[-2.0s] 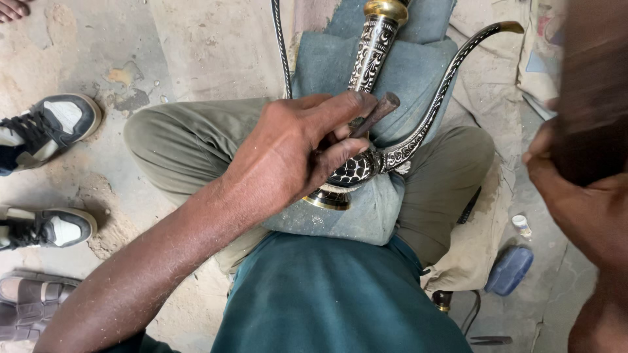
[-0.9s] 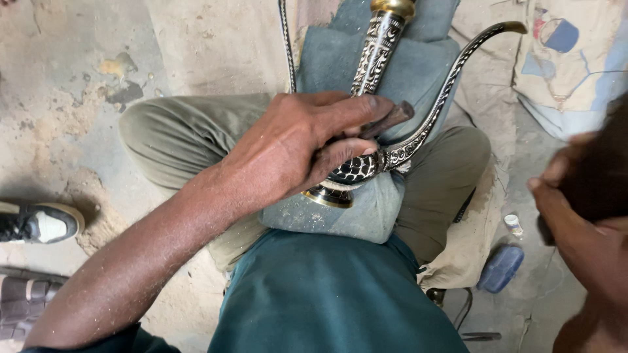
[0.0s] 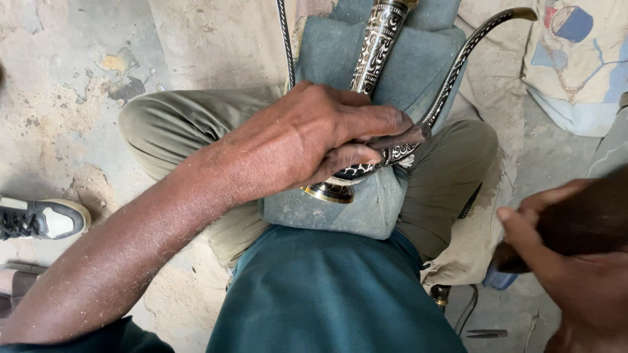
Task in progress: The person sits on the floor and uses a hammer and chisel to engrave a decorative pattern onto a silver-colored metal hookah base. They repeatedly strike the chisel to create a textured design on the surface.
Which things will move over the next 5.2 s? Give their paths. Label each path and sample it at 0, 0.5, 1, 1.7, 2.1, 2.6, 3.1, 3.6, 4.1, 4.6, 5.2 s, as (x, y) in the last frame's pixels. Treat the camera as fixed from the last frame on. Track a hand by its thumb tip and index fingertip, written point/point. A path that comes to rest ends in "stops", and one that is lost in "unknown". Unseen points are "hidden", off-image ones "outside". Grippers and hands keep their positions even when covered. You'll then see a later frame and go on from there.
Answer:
metal chisel: (394, 141) (400, 159) (250, 102) (223, 155) (280, 123) (415, 86) (418, 107) (414, 106) (412, 106) (412, 106) (237, 137)
wooden mallet stick: (579, 221) (572, 230) (447, 221) (411, 270) (411, 270) (494, 182) (529, 151) (544, 138) (601, 126) (620, 161) (408, 237)
left hand: (382, 164)/(415, 128) (384, 178)/(406, 139) (270, 134)/(258, 108) (247, 179)/(233, 172) (298, 153)/(290, 128) (397, 125)/(424, 67) (405, 138)/(439, 79) (401, 134)/(439, 76) (399, 132)/(433, 82) (402, 129)/(441, 77) (256, 153)/(244, 118)
right hand: (503, 222)/(519, 211) (509, 217)/(533, 198) (427, 214)/(440, 194) outside (500, 124)/(538, 103) (477, 200)/(492, 161) (508, 202)/(533, 153) (515, 193)/(549, 146) (515, 172)/(561, 118) (544, 176)/(591, 131) (458, 193)/(472, 181)

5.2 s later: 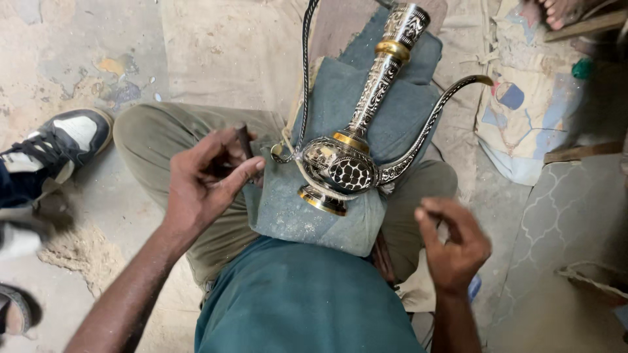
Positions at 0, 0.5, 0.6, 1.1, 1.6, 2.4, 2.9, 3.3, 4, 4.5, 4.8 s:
metal chisel: (246, 149) (226, 164) (224, 159) (227, 143) (256, 146) (259, 140) (295, 121) (330, 124) (326, 109) (330, 115) (331, 115)
wooden mallet stick: (383, 259) (383, 259) (383, 259) (383, 259) (383, 259) (379, 261) (378, 262) (404, 228) (450, 82) (404, 94) (452, 69)
engraved metal ewer (hookah base): (361, 118) (357, 113) (356, 114) (376, 111) (369, 121) (354, 113) stops
left hand: (261, 164)/(254, 135) (238, 181)/(226, 153) (237, 177)/(226, 157) (244, 159)/(236, 150) (268, 165)/(262, 144) (273, 163)/(267, 145) (304, 150)/(302, 131) (332, 152)/(336, 114) (331, 136)/(332, 90) (336, 140)/(332, 101) (336, 142)/(338, 96)
right hand: (422, 217)/(433, 207) (364, 61)/(431, 14) (365, 73)/(451, 25) (436, 76)/(457, 37) (384, 202)/(398, 181) (424, 185)/(415, 174) (364, 194)/(365, 186) (384, 247)/(391, 228) (470, 134)/(468, 76) (446, 126)/(420, 83) (439, 118)/(437, 51)

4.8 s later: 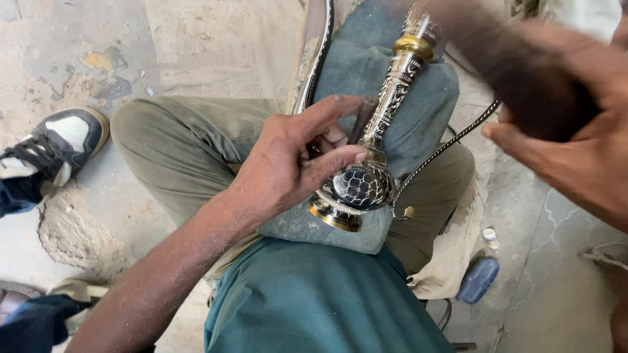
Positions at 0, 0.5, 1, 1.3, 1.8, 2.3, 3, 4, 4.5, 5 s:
metal chisel: (360, 124) (365, 123) (368, 128) (367, 134) (369, 142) (409, 139) (421, 142) (414, 146) (397, 122) (406, 127)
wooden mallet stick: (510, 64) (582, 92) (502, 117) (499, 117) (499, 143) (599, 231) (550, 128) (627, 184) (603, 127) (585, 133)
left hand: (366, 155)/(369, 101) (364, 157)/(370, 104) (363, 160)/(371, 102) (365, 162)/(377, 108) (368, 161)/(379, 118) (398, 167)/(418, 120) (411, 168)/(432, 121) (399, 177)/(419, 133) (391, 150)/(413, 103) (398, 159)/(421, 112)
right hand: (488, 124)/(496, 42) (510, 152)/(501, 90) (502, 161)/(506, 106) (506, 168)/(514, 117) (513, 198)/(528, 156) (552, 230)/(583, 185) (542, 208)/(557, 186) (553, 189)/(597, 153) (526, 194)/(551, 160) (520, 200)/(542, 166)

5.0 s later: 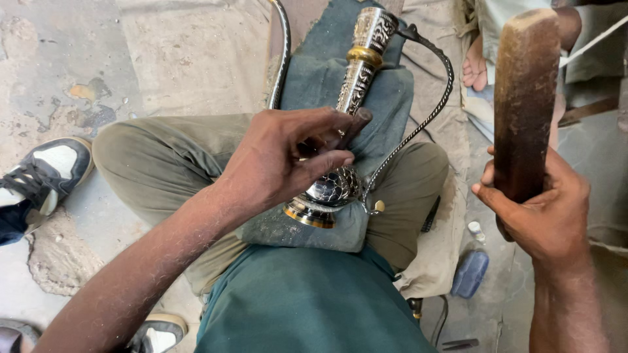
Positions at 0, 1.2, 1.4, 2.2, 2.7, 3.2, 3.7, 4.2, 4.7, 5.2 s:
metal chisel: (350, 132) (381, 136) (378, 138) (393, 160) (390, 162) (388, 157) (397, 194) (368, 138) (372, 141) (370, 144)
wooden mallet stick: (523, 118) (505, 119) (501, 122) (513, 164) (534, 164) (546, 148) (532, 255) (524, 202) (487, 137) (494, 129)
left hand: (349, 161)/(362, 118) (371, 162)/(392, 123) (372, 161)/(390, 119) (379, 180)/(405, 145) (375, 182)/(405, 146) (377, 180)/(398, 139) (375, 200)/(407, 179) (366, 168)/(366, 135) (367, 164)/(374, 129) (368, 167)/(379, 130)
right hand: (480, 187)/(494, 153) (468, 187)/(481, 170) (465, 187)/(478, 172) (454, 212)/(470, 200) (462, 214)/(475, 210) (474, 207)/(489, 197) (451, 233)/(460, 239) (488, 219)/(512, 191) (487, 199)/(507, 151) (486, 192)/(501, 163)

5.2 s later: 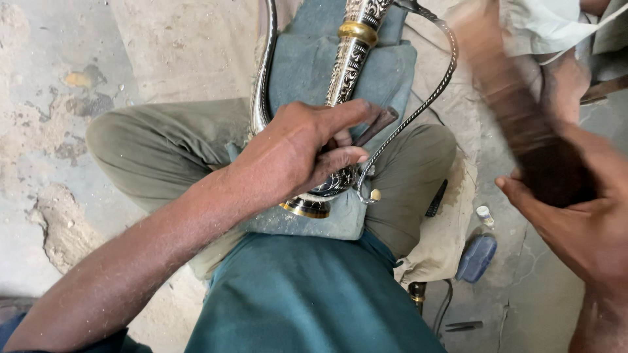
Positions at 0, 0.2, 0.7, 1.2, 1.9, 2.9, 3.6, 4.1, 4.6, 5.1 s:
metal chisel: (374, 128) (375, 127) (378, 131) (380, 134) (384, 133) (388, 134) (392, 137) (295, 91) (328, 127) (361, 124)
wooden mallet stick: (520, 108) (495, 126) (499, 130) (507, 142) (562, 132) (517, 141) (487, 161) (541, 244) (482, 165) (573, 101)
left hand: (370, 155)/(384, 112) (369, 155)/(380, 118) (368, 159)/(382, 117) (372, 161)/(387, 118) (370, 165)/(381, 125) (381, 161)/(394, 120) (379, 169)/(395, 127) (303, 141)/(294, 114) (324, 159)/(334, 116) (351, 151)/(361, 108)
right hand: (505, 180)/(526, 148) (512, 180)/(528, 128) (509, 188)/(529, 137) (550, 197)/(562, 221) (495, 203)/(530, 170) (488, 200)/(510, 165) (515, 197)/(517, 173) (456, 227)/(488, 222) (431, 197)/(447, 180) (504, 180)/(521, 157)

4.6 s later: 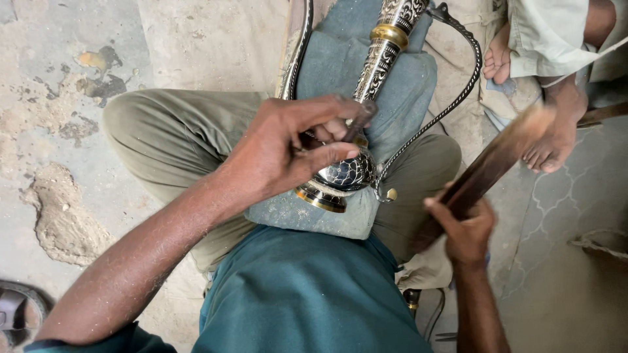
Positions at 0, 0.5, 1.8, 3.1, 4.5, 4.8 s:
metal chisel: (356, 126) (389, 125) (388, 123) (384, 121) (380, 160) (382, 155)
wooden mallet stick: (481, 176) (577, 123) (513, 113) (582, 169) (481, 175) (524, 148)
left hand: (349, 155)/(363, 115) (376, 150)/(391, 110) (381, 148)/(398, 105) (374, 148)/(390, 103) (376, 176)/(391, 145) (378, 172)/(394, 137)
right hand: (431, 203)/(447, 189) (508, 190)/(527, 169) (520, 176)/(533, 160) (538, 173)/(556, 163) (530, 204)/(540, 180) (509, 184)/(526, 155)

